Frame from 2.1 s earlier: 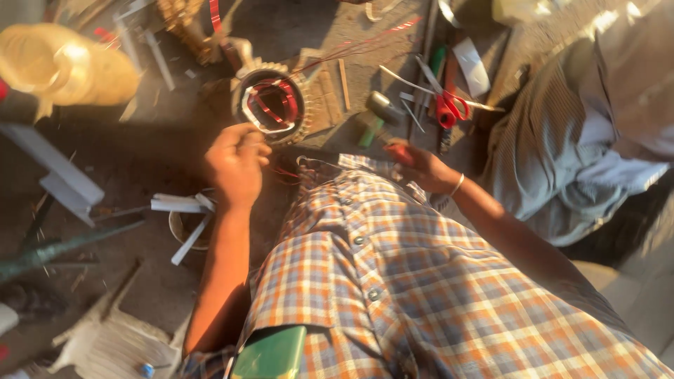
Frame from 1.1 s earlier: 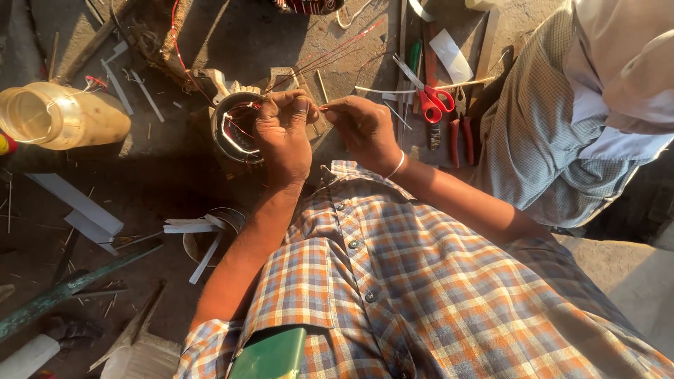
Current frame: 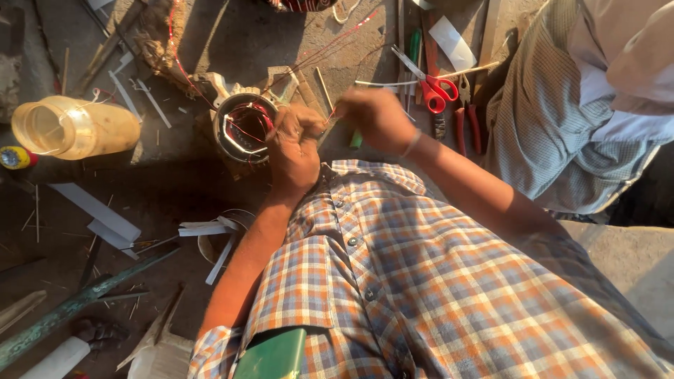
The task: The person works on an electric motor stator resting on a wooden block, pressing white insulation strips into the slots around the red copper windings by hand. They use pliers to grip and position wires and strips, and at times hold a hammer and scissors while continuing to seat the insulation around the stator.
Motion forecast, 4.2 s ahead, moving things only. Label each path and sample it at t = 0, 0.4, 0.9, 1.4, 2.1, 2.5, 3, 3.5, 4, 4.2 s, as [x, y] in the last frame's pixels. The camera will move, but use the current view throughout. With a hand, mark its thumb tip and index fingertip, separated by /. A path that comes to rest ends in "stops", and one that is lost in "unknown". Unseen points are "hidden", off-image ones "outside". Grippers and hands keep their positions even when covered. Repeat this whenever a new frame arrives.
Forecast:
red-handled scissors: [431, 85] [431, 85] [431, 85] [433, 81] [336, 79] [319, 73] [340, 81] [363, 107] [356, 124] [386, 141]
left hand: [312, 119]/[309, 123] [280, 122]/[276, 108] [226, 178]/[227, 172] [268, 146]/[266, 137] [280, 132]/[284, 122] [280, 125]/[277, 119] [281, 129]/[278, 117] [287, 122]/[287, 115] [291, 122]/[292, 117] [303, 123]/[300, 121]
right hand: [336, 133]/[330, 130] [378, 82]/[372, 81] [383, 54]/[402, 30] [410, 42]/[411, 46] [298, 126]/[297, 118] [290, 131]/[292, 123] [292, 126]/[302, 119] [303, 130]/[311, 126] [302, 126]/[317, 124] [335, 119]/[338, 116]

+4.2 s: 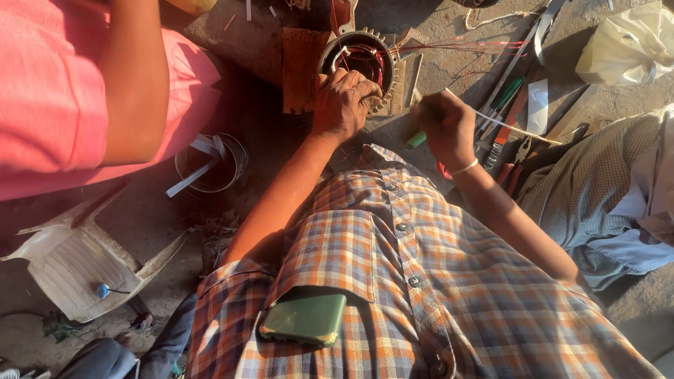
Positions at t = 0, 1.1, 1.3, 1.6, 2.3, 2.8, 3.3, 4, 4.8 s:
red-handled scissors: [444, 158] [458, 135] [460, 132] [464, 140] [500, 161] [518, 171] [407, 145] [417, 136] [430, 76]
long white insulation sleeve: hidden [165, 207] [165, 207] [362, 112] [403, 155] [440, 146] [474, 128] stops
left hand: [380, 97]/[378, 93] [375, 80]/[360, 52] [350, 139]/[317, 83] [326, 149]/[346, 140] [408, 127]/[405, 106] [394, 136]/[392, 131] [362, 93]/[363, 87] [356, 90]/[360, 83] [350, 85]/[357, 78]
right hand: [411, 112]/[415, 110] [478, 80]/[473, 80] [474, 93]/[471, 85] [481, 108]/[475, 86] outside [514, 119]/[506, 121] [393, 104]/[387, 91] [418, 81]/[412, 69] [372, 97]/[360, 80]

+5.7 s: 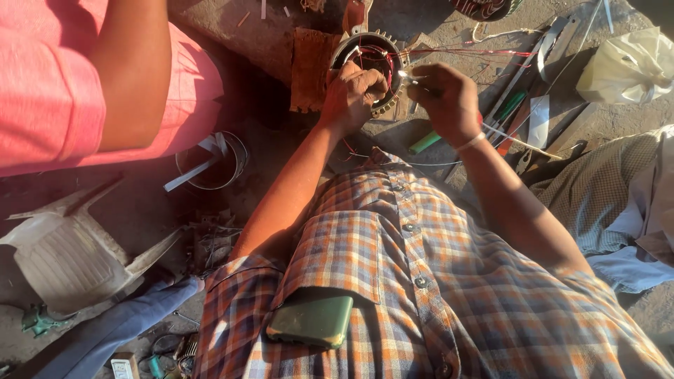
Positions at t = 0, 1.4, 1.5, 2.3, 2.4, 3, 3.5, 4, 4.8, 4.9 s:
red-handled scissors: [474, 122] [428, 147] [431, 146] [433, 156] [425, 155] [393, 118] [466, 99] [475, 123] [453, 82] [452, 77]
left hand: [374, 93]/[381, 89] [413, 115]/[408, 103] [410, 94]/[413, 97] [389, 90]/[389, 83] [386, 95]/[389, 89] [376, 94]/[379, 89] [375, 102]/[380, 93] [385, 95]/[383, 91] [378, 88]/[379, 88] [375, 87]/[378, 86]
right hand: [408, 95]/[409, 81] [443, 141]/[402, 112] [445, 141]/[400, 111] [417, 111]/[423, 102] [405, 109]/[414, 101] [378, 104]/[390, 109] [390, 108]/[403, 105] [406, 118]/[414, 113] [387, 104]/[378, 88] [387, 103]/[378, 89]

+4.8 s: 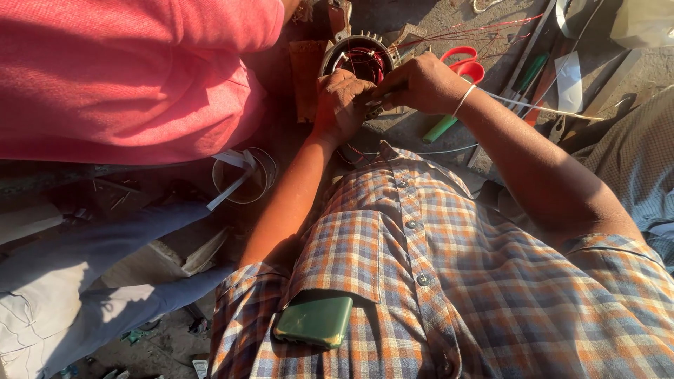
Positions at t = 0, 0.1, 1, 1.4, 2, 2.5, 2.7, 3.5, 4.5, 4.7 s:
red-handled scissors: [449, 71] [447, 65] [415, 144] [437, 132] [410, 104] [414, 138] [459, 128] [472, 61] [413, 137] [408, 138]
left hand: [372, 91]/[374, 90] [370, 90]/[373, 89] [378, 94]/[380, 91] [395, 83]/[391, 78] [390, 83]/[385, 80] [387, 84]/[384, 82] [393, 82]/[388, 79] [376, 81]/[376, 72] [382, 90]/[377, 88] [386, 93]/[383, 88]
right hand: [385, 105]/[373, 91] [384, 104]/[373, 92] [390, 95]/[403, 91] [452, 61]/[457, 71] [403, 90]/[402, 77] [411, 85]/[407, 75] [456, 72]/[455, 65] [400, 87]/[385, 74] [386, 91]/[394, 90] [388, 89]/[400, 90]

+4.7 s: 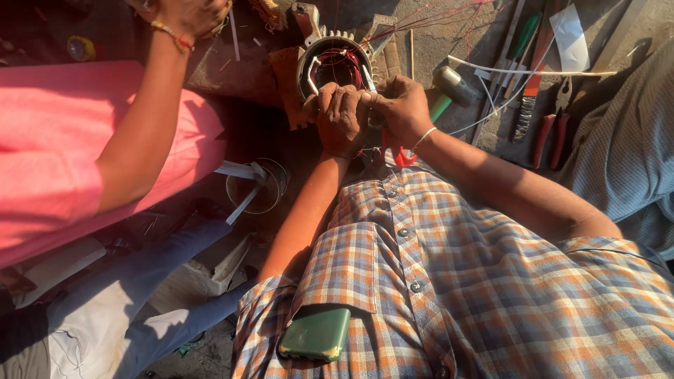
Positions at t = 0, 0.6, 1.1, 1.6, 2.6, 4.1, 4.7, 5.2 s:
red-handled scissors: [395, 139] [455, 83] [420, 50] [486, 102] [442, 73] [396, 142] [392, 103] [417, 121]
left hand: [365, 98]/[361, 94] [361, 99]/[360, 94] [355, 99]/[358, 96] [354, 108]/[352, 101] [359, 98]/[365, 89] [370, 90]/[367, 81] [358, 96]/[365, 79] [358, 91]/[364, 85]
right hand: [367, 93]/[380, 92] [396, 83]/[405, 78] [361, 106]/[366, 99] [415, 111]/[430, 102] [381, 115]/[385, 111] [383, 96]/[378, 81] [383, 102]/[378, 77] [398, 83]/[399, 68]

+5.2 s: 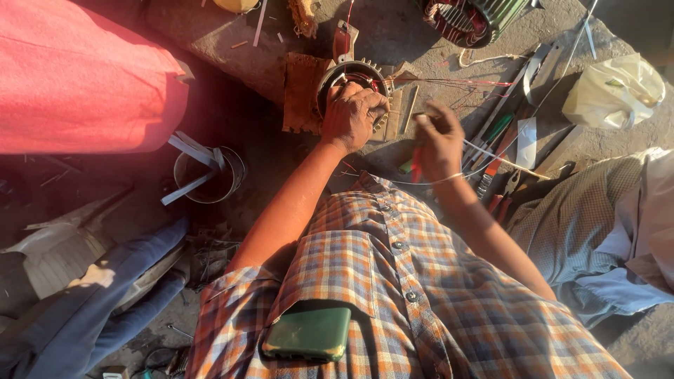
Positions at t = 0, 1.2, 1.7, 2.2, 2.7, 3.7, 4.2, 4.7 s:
red-handled scissors: [418, 158] [463, 126] [389, 159] [437, 170] [397, 143] [394, 161] [436, 165] [400, 115]
left hand: [377, 112]/[386, 109] [366, 117]/[378, 114] [364, 118]/[378, 110] [381, 114]/[380, 111] [382, 110]/[380, 106] [382, 118]/[387, 105] [384, 109]/[384, 106] [365, 105]/[381, 99]
right hand: [413, 119]/[417, 106] [392, 136]/[401, 132] [376, 116]/[388, 120] [419, 128]/[423, 130] [392, 133]/[389, 115] [395, 109]/[397, 110] [420, 121]/[421, 121] [384, 118]/[383, 103]

